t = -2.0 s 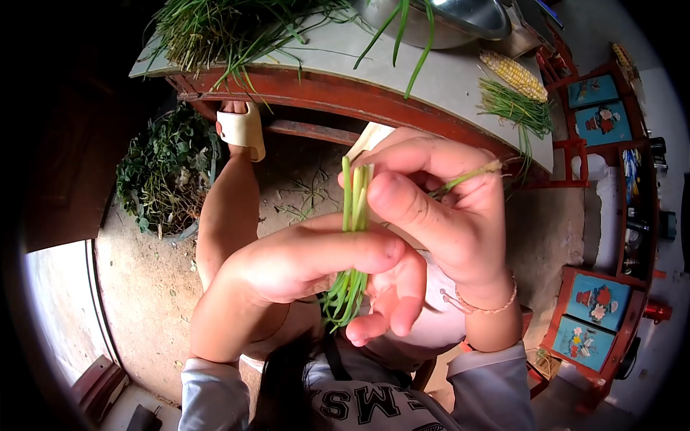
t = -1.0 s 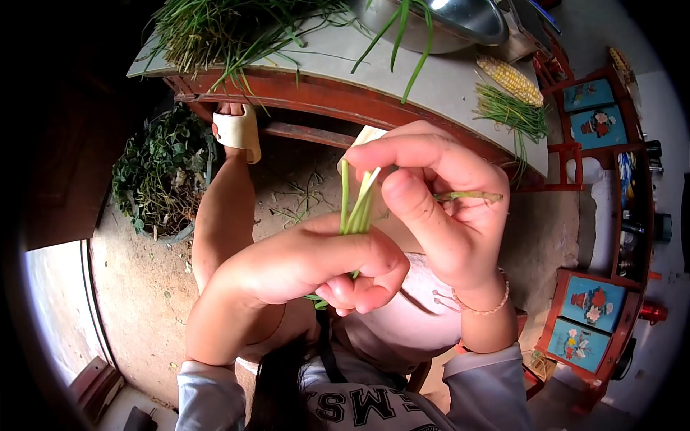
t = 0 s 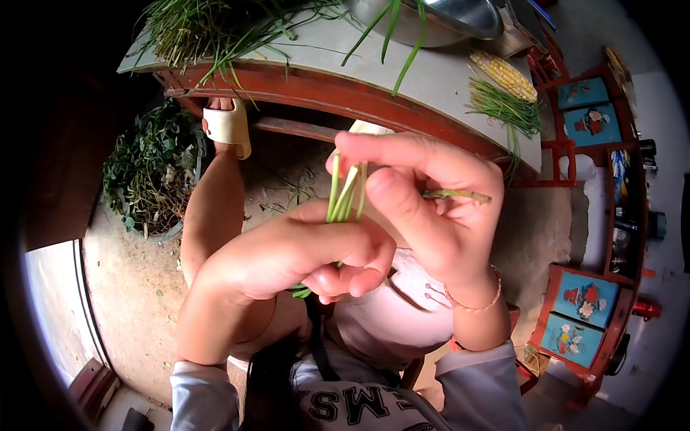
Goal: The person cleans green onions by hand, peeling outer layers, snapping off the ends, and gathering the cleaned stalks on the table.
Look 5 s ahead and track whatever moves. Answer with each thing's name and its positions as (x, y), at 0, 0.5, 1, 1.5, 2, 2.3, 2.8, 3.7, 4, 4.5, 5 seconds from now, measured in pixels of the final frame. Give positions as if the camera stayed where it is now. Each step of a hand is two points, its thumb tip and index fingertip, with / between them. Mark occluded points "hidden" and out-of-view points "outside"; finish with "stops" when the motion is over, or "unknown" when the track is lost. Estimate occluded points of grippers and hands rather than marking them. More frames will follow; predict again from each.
bunch of trimmed green onions: (340, 215) (336, 223) (335, 237) (332, 243) (256, 177) (265, 184) (255, 168) (269, 191) (290, 205) (208, 133) (202, 174)
single green onion stalk: (431, 194) (434, 198) (424, 205) (423, 194) (405, 183) (403, 162) (367, 197) (368, 193) (371, 194) (370, 203) (383, 190)
left hand: (372, 255)/(361, 285) (354, 265)/(372, 273) (373, 251)/(367, 279) (370, 221)/(371, 268) (214, 101)/(261, 74) (217, 101)/(243, 93) (354, 188)/(340, 181) (342, 178)/(333, 174) (336, 165)/(330, 166) (243, 105)/(241, 110) (291, 122)/(281, 132)
right hand: (369, 182)/(354, 148) (358, 194)/(333, 139) (343, 206)/(327, 168) (343, 191)/(330, 168) (409, 155)/(392, 129) (395, 169)/(391, 141) (357, 230)/(377, 170) (365, 205)/(387, 164) (370, 203)/(400, 176) (375, 216)/(405, 198) (382, 206)/(391, 165)

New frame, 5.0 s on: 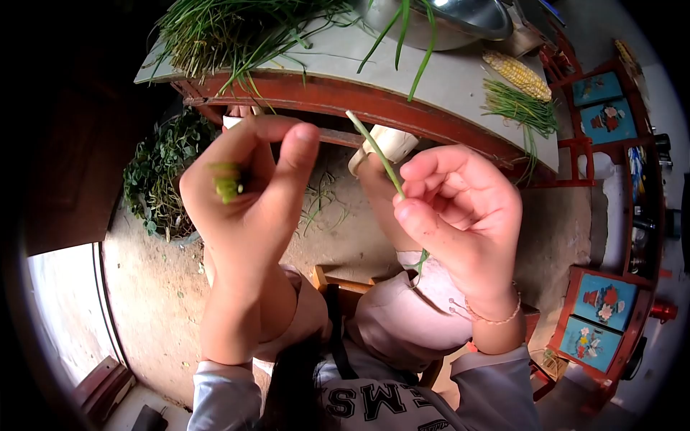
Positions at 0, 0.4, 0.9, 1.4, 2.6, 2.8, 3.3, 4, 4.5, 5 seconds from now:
bunch of trimmed green onions: (227, 181) (276, 185) (294, 205) (242, 193) (269, 167) (286, 184) (276, 186) (294, 202) (251, 169) (208, 168)
single green onion stalk: (400, 194) (389, 193) (400, 205) (394, 206) (389, 201) (383, 197) (388, 201) (392, 202) (394, 206) (400, 201)
left hand: (311, 131)/(302, 140) (377, 190)/(373, 177) (379, 172)/(375, 182) (328, 159)/(319, 152) (376, 182)/(364, 172) (378, 175)/(367, 176) (340, 155)/(344, 175) (383, 179)/(368, 196) (327, 151)/(327, 170) (279, 131)/(261, 129)
right hand: (400, 210)/(407, 170) (394, 211)/(400, 173) (404, 213)/(412, 184) (395, 217)/(407, 183) (400, 213)/(396, 175) (388, 209)/(387, 198) (392, 212)/(389, 205) (397, 212)/(395, 211) (395, 212)/(401, 213) (403, 212)/(408, 210)

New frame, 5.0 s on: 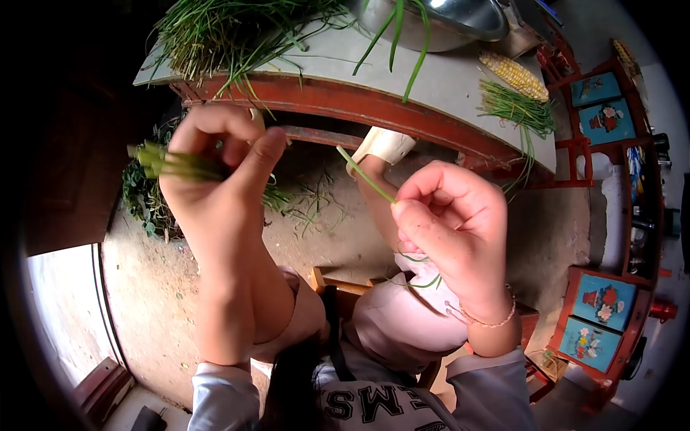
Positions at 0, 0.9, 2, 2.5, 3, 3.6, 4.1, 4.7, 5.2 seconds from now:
bunch of trimmed green onions: (205, 170) (262, 227) (251, 154) (318, 185) (340, 218) (355, 233) (356, 236) (349, 235) (347, 228)
left hand: (274, 134)/(257, 132) (360, 188)/(334, 171) (325, 129)/(327, 124) (354, 139)/(402, 135) (352, 164)/(414, 240) (395, 227)/(401, 287) (387, 246)/(408, 275) (373, 257)/(409, 254) (363, 263)/(407, 236)
right hand: (396, 212)/(401, 210) (396, 210)/(404, 211) (402, 200)/(404, 202) (352, 205)/(367, 208) (436, 158)/(423, 142) (398, 188)/(369, 171) (387, 206)/(363, 204) (373, 219)/(360, 180) (374, 212)/(367, 167)

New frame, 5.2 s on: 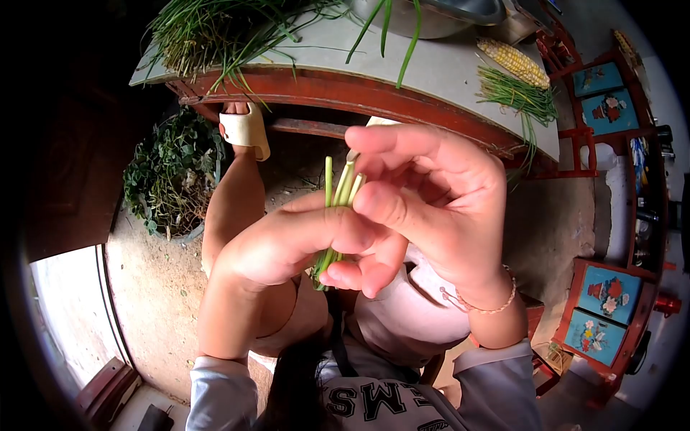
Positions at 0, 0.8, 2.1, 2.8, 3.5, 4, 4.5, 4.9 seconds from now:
bunch of trimmed green onions: (336, 215) (333, 221) (338, 213) (299, 199) (284, 209) (283, 222) (277, 220) (271, 187)
left hand: (352, 252)/(402, 224) (344, 259)/(394, 215) (359, 241)/(378, 250) (289, 119)/(357, 124) (193, 109)/(189, 98) (161, 122)/(155, 137) (142, 119)/(142, 132) (249, 105)/(267, 107)
right hand: (359, 197)/(352, 150) (359, 201)/(355, 173) (370, 187)/(335, 164) (412, 124)/(365, 124) (362, 166)/(300, 210) (354, 224)/(308, 221) (379, 235)/(333, 215) (551, 134)/(549, 128)

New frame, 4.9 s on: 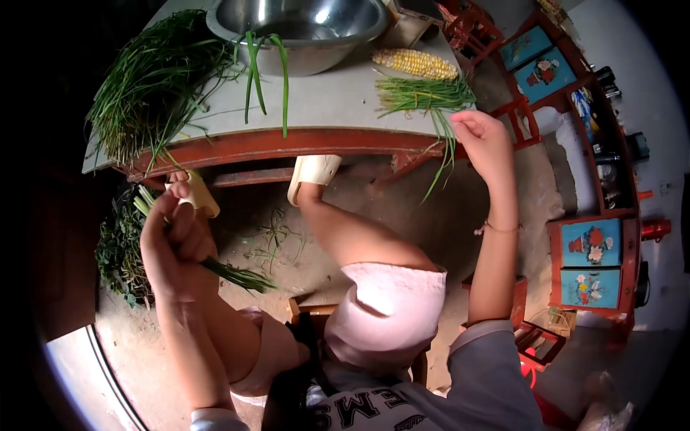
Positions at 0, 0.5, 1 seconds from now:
bunch of trimmed green onions: (199, 253) (235, 225) (225, 231)
left hand: (168, 193)/(180, 192) (239, 186)/(247, 191) (232, 181)/(241, 190)
right hand: (456, 124)/(454, 118) (426, 102)/(430, 97) (452, 64)/(457, 63)

